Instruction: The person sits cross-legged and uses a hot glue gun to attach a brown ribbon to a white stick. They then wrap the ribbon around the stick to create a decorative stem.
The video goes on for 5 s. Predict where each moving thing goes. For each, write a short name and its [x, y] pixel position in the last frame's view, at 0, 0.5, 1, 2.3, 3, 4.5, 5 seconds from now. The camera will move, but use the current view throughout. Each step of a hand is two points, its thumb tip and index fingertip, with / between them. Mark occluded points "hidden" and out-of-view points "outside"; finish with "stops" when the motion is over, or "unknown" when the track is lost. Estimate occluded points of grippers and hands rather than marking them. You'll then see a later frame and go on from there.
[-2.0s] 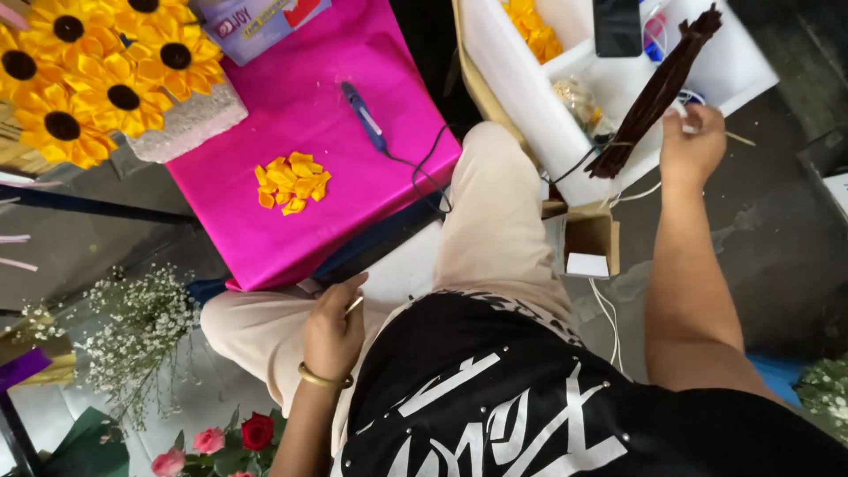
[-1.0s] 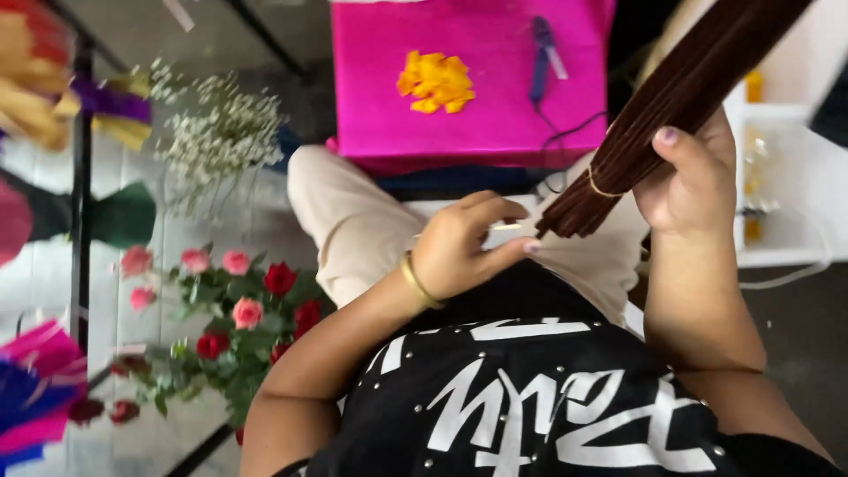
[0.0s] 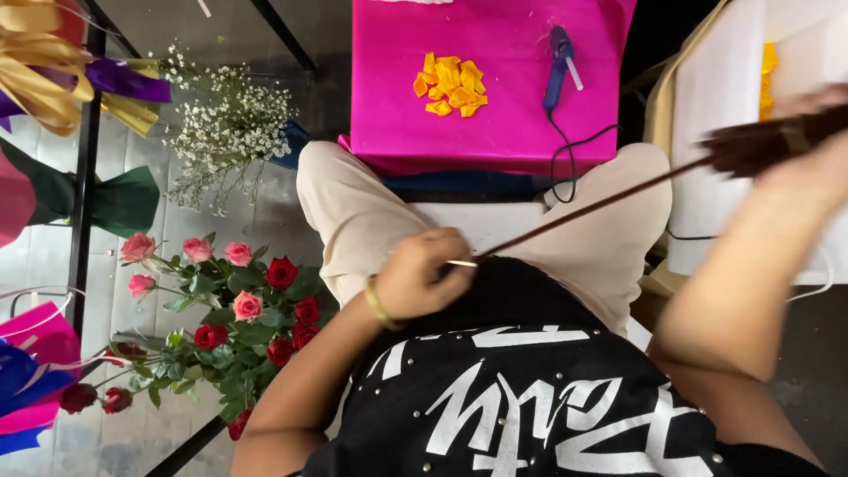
bundle of brown pipe cleaners: [792, 138] [778, 194] [760, 262] stops
brown pipe cleaner strand: [596, 207] [493, 131] [582, 138] [487, 177] [512, 192] [446, 201] [462, 189]
thin white wooden stick: [460, 264] [405, 235] [408, 242] [259, 226] [243, 244] [215, 268] [183, 257]
left hand: [465, 267]/[464, 271] [430, 238]/[425, 243] [437, 238]/[429, 240] [273, 204]/[282, 218] [285, 230]/[285, 240] [261, 233]/[259, 250] [242, 229]/[242, 249]

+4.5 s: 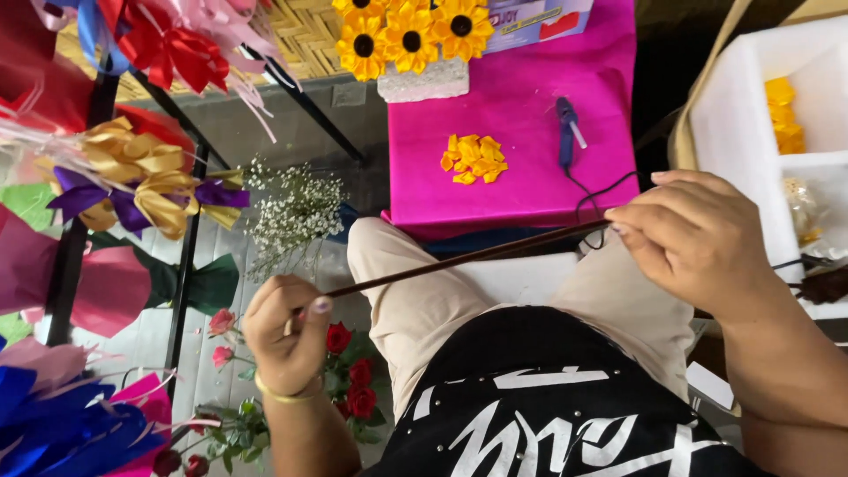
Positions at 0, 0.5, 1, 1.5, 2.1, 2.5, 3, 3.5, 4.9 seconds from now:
brown pipe cleaner strand: [470, 257] [483, 246] [520, 235] [530, 227] [531, 220] [524, 260] [493, 253] [484, 258] [491, 261]
thin white wooden stick: [289, 326] [266, 318] [283, 313] [299, 303] [369, 285] [417, 283] [415, 280] [419, 278] hidden
left hand: [323, 295]/[321, 310] [309, 294]/[309, 310] [340, 291]/[336, 295] [341, 271]/[337, 285] [405, 271]/[399, 278] [474, 265]/[474, 259] [462, 259]/[475, 247] [460, 254]/[469, 252] [484, 255]/[488, 248]
right hand: [616, 219]/[615, 218] [665, 194]/[676, 191] [714, 184]/[724, 176] [728, 180]/[749, 178] [666, 174]/[686, 144] [502, 266]/[497, 253] [499, 256]/[504, 258] [491, 263]/[495, 266] [498, 266]/[502, 272]

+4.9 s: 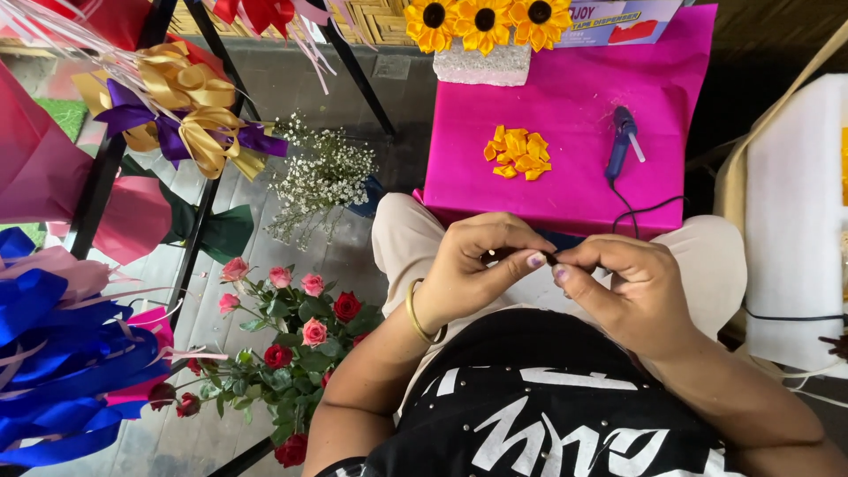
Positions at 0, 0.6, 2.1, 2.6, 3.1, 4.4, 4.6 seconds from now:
brown pipe cleaner strand: [550, 258] [553, 239] [535, 263] [527, 293] [529, 294] [535, 294] [538, 296]
thin white wooden stick: hidden [504, 237] [505, 246] [518, 256] [518, 263] [515, 270] [516, 273]
blue hot glue gun: [621, 140] [621, 140] [748, 142] [710, 254] [690, 257] stops
left hand: [546, 252]/[552, 245] [556, 263]/[554, 216] [512, 225]/[531, 229] [536, 246]/[554, 220] [538, 242]/[555, 241] [533, 238]/[554, 256] [535, 239]/[555, 257]
right hand: [554, 265]/[557, 273] [561, 249]/[564, 252] [742, 167]/[713, 160] [672, 275]/[662, 262] [658, 275]/[667, 270] stops

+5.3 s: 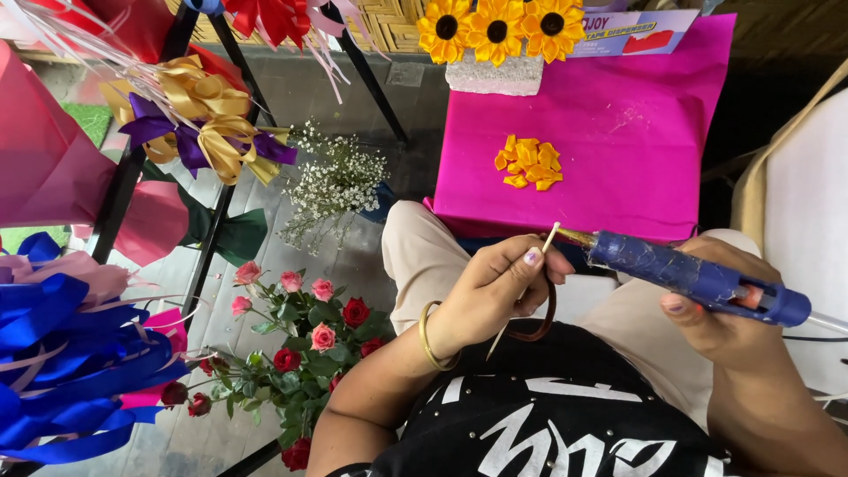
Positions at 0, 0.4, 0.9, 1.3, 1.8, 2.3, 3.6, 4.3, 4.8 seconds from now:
brown pipe cleaner strand: [549, 315] [549, 315] [540, 314] [519, 278] [536, 256] [602, 270] [674, 353] [667, 337] [667, 329]
thin white wooden stick: [523, 290] [522, 291] [524, 269] [499, 252] [505, 247] [567, 280] [545, 275] [532, 276] [530, 273]
blue hot glue gun: [692, 274] [687, 268] [688, 147] [651, 150] [635, 158] stops
left hand: [540, 253]/[566, 271] [539, 253]/[566, 271] [529, 260]/[551, 273] [497, 251]/[521, 251] [503, 249]/[523, 254] [556, 283]/[581, 272] [551, 278]/[555, 240] [549, 273]/[557, 249] [547, 269]/[557, 250]
right hand: [662, 288]/[678, 288] [662, 286]/[675, 285] [679, 177]/[669, 181] [633, 162]/[646, 163] [651, 176]/[667, 161] [577, 284]/[586, 250] [617, 282]/[598, 263] [622, 286]/[601, 268] [626, 282]/[605, 263]

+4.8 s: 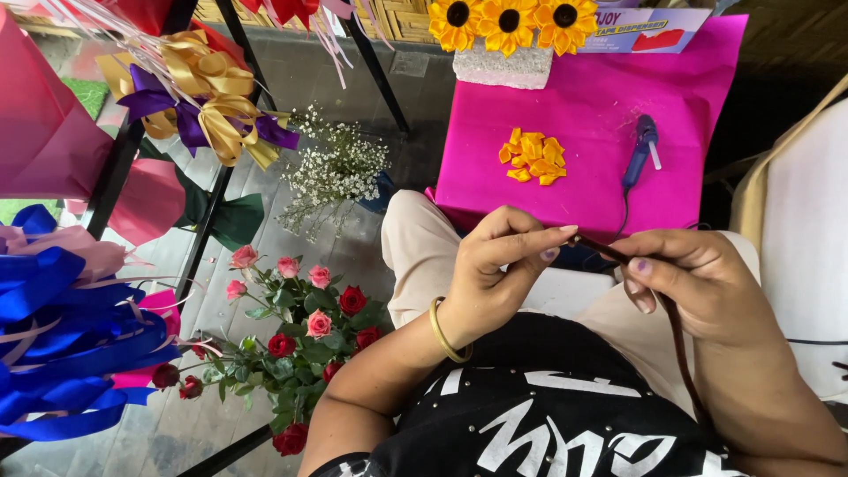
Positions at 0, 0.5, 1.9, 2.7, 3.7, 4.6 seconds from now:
brown pipe cleaner strand: [670, 311] [639, 277] [639, 276] [626, 278] [684, 374] [693, 367]
thin white wooden stick: [537, 252] [519, 259] [536, 256] [544, 264] hidden [551, 265]
left hand: [554, 248]/[566, 228] [556, 252]/[577, 237] [564, 252]/[570, 240] [561, 263]/[564, 257] [558, 255]/[563, 256] [377, 217]/[381, 221]
right hand: [630, 266]/[610, 247] [577, 257]/[589, 238] [585, 248]/[585, 242] [571, 263]/[575, 260] [570, 265]/[582, 268] [591, 265]/[590, 268]

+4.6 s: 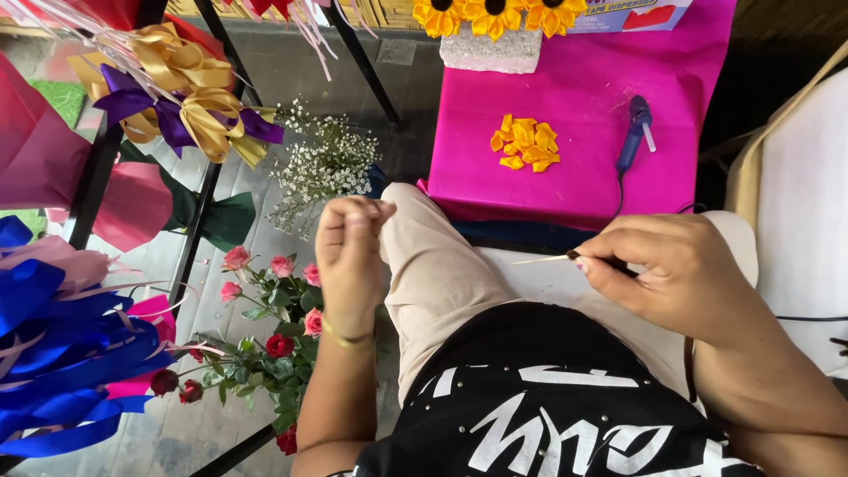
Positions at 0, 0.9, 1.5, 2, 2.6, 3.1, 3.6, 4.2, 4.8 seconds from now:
brown pipe cleaner strand: [689, 358] [675, 350] [676, 346] [681, 349] [664, 347] [601, 246] [623, 241] [705, 253] [722, 282]
thin white wooden stick: [543, 258] [542, 259] [539, 254] [543, 255] [545, 259] [542, 254] [531, 252] [537, 250] [516, 245]
left hand: [363, 216]/[367, 221] [415, 217]/[424, 206] [383, 221]/[396, 239] [392, 225]/[405, 245] [546, 260]/[547, 260] [537, 253]/[540, 255] [539, 255]/[543, 233] [545, 248]/[542, 247] [540, 241]/[535, 244]
right hand: [583, 257]/[583, 260] [575, 257]/[576, 262] [580, 248]/[583, 254] [582, 252]/[583, 255] [567, 268]/[562, 253] [573, 242]/[571, 243] [570, 244]/[561, 237] [561, 251]/[557, 244] [553, 271]/[570, 252]

